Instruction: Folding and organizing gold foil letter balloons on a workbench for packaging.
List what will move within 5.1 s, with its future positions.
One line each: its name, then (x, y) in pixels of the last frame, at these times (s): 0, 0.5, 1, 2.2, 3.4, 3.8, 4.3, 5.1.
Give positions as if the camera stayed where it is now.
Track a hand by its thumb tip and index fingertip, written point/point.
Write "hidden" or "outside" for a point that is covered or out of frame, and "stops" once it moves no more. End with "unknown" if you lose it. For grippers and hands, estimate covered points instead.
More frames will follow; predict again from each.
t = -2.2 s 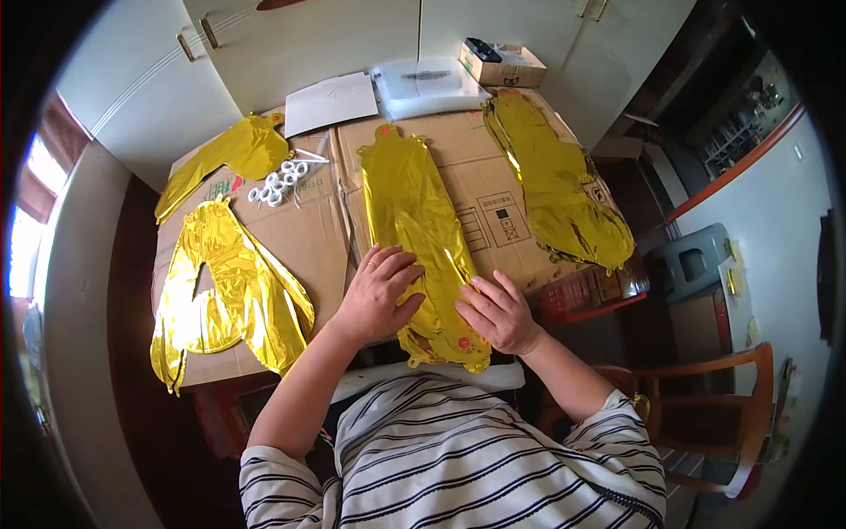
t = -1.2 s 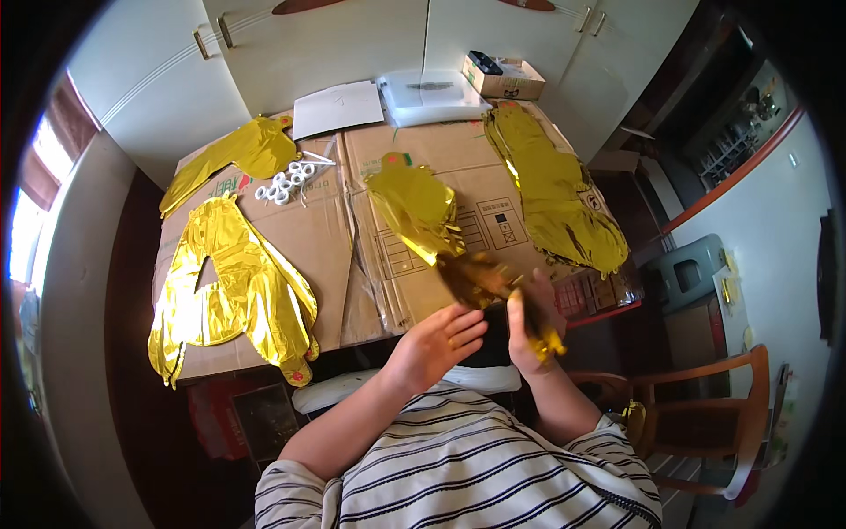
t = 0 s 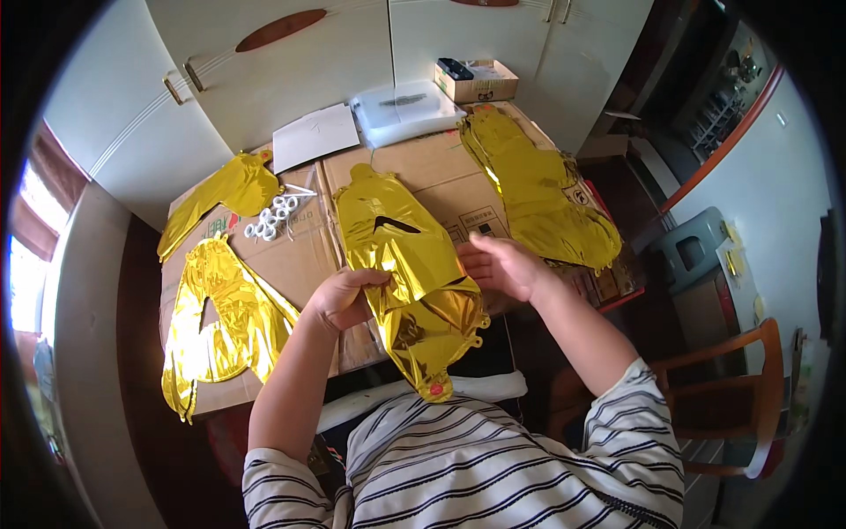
folded gold foil letter balloon bundle: (407, 271) (398, 251) (403, 255) (402, 251) (399, 254) (402, 252) (402, 261) (402, 261)
left hand: (385, 271)/(398, 262) (374, 259)/(376, 254) (376, 276)/(346, 245) (376, 287)/(363, 245) (374, 283)/(364, 244) (385, 256)/(385, 235) (422, 236)/(429, 222) (400, 182)/(401, 171)
right hand: (471, 237)/(457, 251) (439, 254)/(439, 257) (444, 258)/(444, 260) (450, 248)/(445, 224) (453, 257)/(440, 235) (450, 263)/(441, 242) (448, 273)/(440, 250) (448, 275)/(441, 251)

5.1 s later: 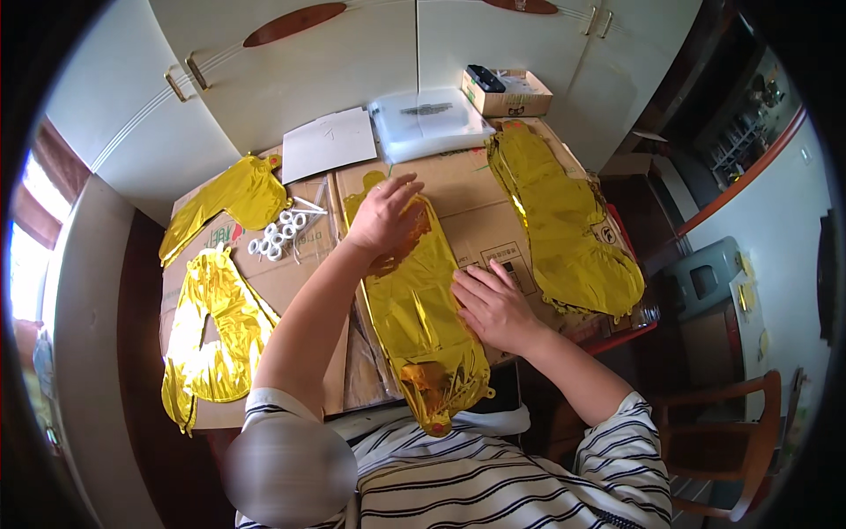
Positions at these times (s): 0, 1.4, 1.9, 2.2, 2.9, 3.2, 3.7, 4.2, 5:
left hand: (418, 206)/(420, 194) (383, 327)/(383, 283) (439, 293)/(444, 240) (446, 294)/(458, 250) (443, 297)/(456, 249) (445, 292)/(456, 242) (380, 299)/(377, 283) (381, 299)/(379, 280) (351, 242)/(342, 222)
right hand: (462, 312)/(457, 287) (471, 319)/(464, 292) (469, 317)/(462, 293) (469, 320)/(461, 294) (476, 349)/(471, 324) (427, 362)/(424, 341) (427, 366)/(422, 339) (389, 356)/(381, 325) (387, 361)/(382, 329)

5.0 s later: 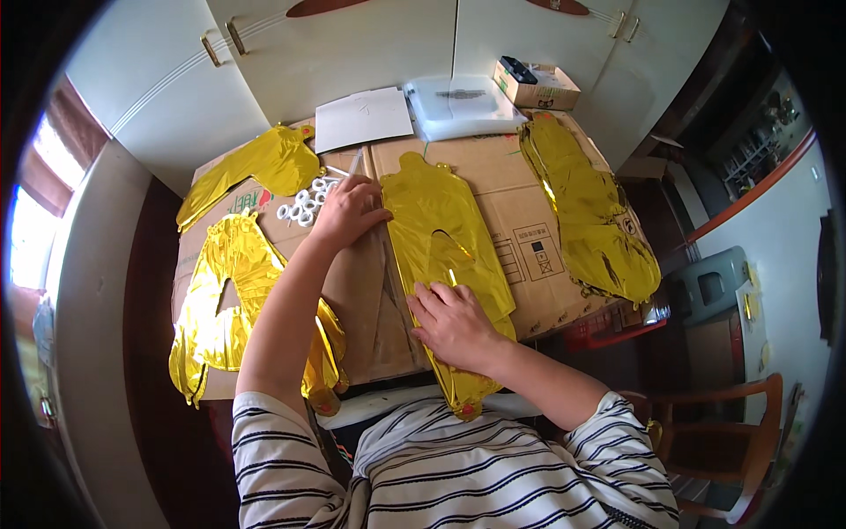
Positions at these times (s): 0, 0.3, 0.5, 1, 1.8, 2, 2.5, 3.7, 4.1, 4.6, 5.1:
white backing card with hang slot: (362, 118) (362, 118) (362, 118) (362, 118) (362, 118) (362, 118) (361, 116) (437, 308) (601, 252) (548, 256) (506, 255)
left hand: (384, 214)/(376, 193) (391, 213)/(388, 199) (434, 250)/(420, 215) (430, 254)/(405, 211) (432, 255)/(407, 213) (431, 256)/(408, 212) (431, 252)/(409, 209) (382, 315)/(389, 294) (424, 300)/(402, 260) (432, 296)/(406, 256) unknown
right hand: (416, 333)/(413, 299) (417, 333)/(414, 300) (419, 332)/(414, 298) (417, 333)/(411, 298) (431, 352)/(427, 329) (426, 190)/(427, 185) (403, 134)/(406, 138) (521, 289)/(508, 273) (645, 264)/(638, 257) (588, 251)/(590, 255) (517, 262)/(523, 264)

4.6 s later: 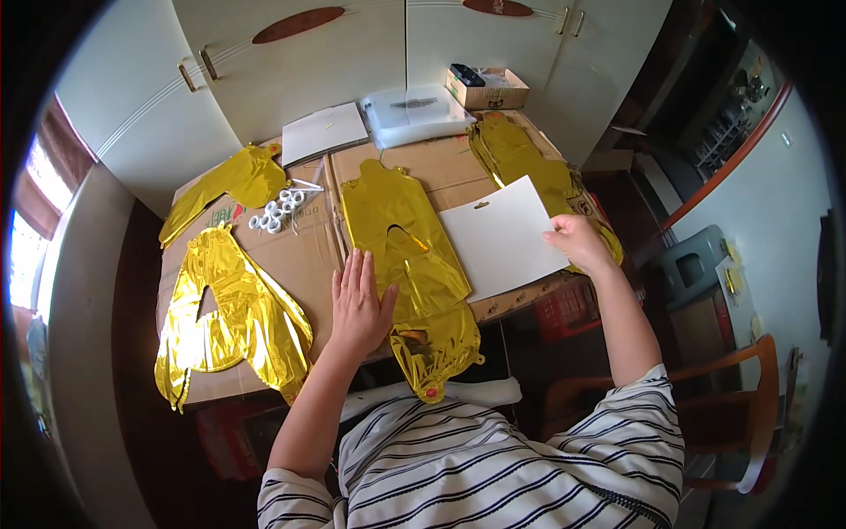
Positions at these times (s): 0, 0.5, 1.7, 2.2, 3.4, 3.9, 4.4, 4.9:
white backing card with hang slot: (500, 241) (459, 244) (451, 233) stops
right hand: (543, 234)/(545, 238) (473, 252)/(480, 254) (458, 238)/(474, 233) (461, 241)/(471, 224) (468, 240)/(471, 230) stops

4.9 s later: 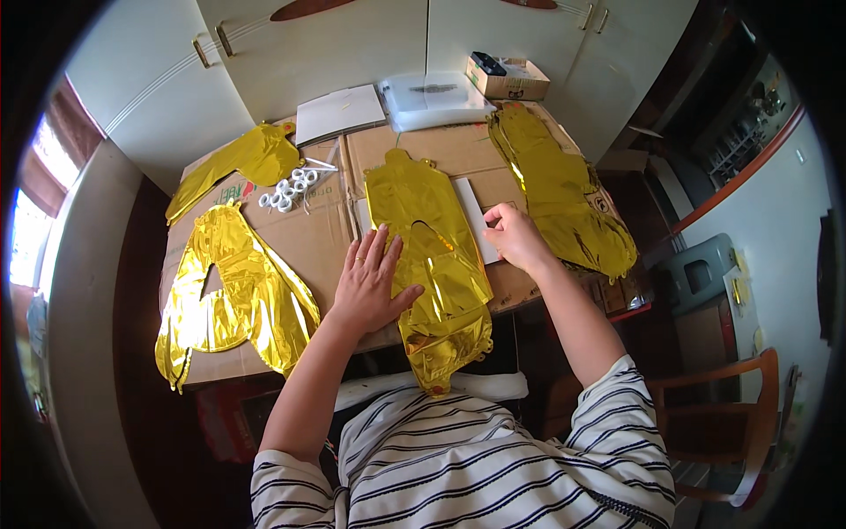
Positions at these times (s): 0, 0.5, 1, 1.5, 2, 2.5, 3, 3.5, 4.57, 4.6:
folded gold foil letter balloon bundle: (430, 259) (430, 260) (429, 261) (431, 264) (442, 274) (441, 278) stops
white backing card with hang slot: (472, 222) (473, 226) (480, 240) (478, 234) (493, 252) (492, 255) (487, 241) stops
right hand: (484, 231)/(488, 221) (485, 234)/(488, 224) (495, 251)/(497, 239) (492, 243)/(494, 232) (506, 263)/(508, 253) (511, 264)/(517, 248) (493, 315)/(487, 289) stops

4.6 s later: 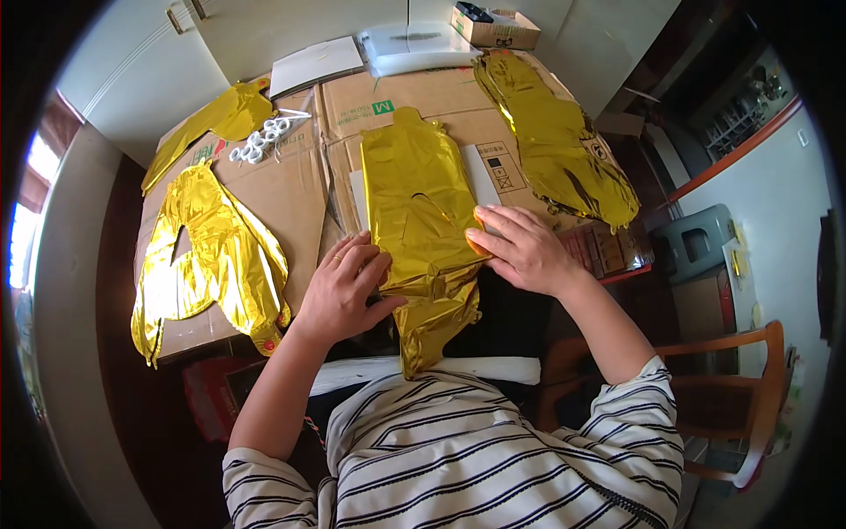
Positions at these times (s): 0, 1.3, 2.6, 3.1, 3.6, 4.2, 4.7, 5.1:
folded gold foil letter balloon bundle: (422, 226) (418, 211) stops
left hand: (394, 297)/(392, 257) (417, 307)/(409, 291) (401, 291)/(401, 266) (401, 290)/(400, 268) (399, 291)/(400, 270) (387, 289)/(398, 273) stops
right hand: (488, 266)/(473, 231) (478, 268)/(467, 227) (486, 263)/(470, 228) (490, 264)/(478, 233) (498, 256)/(477, 238) (496, 260)/(480, 244) stops

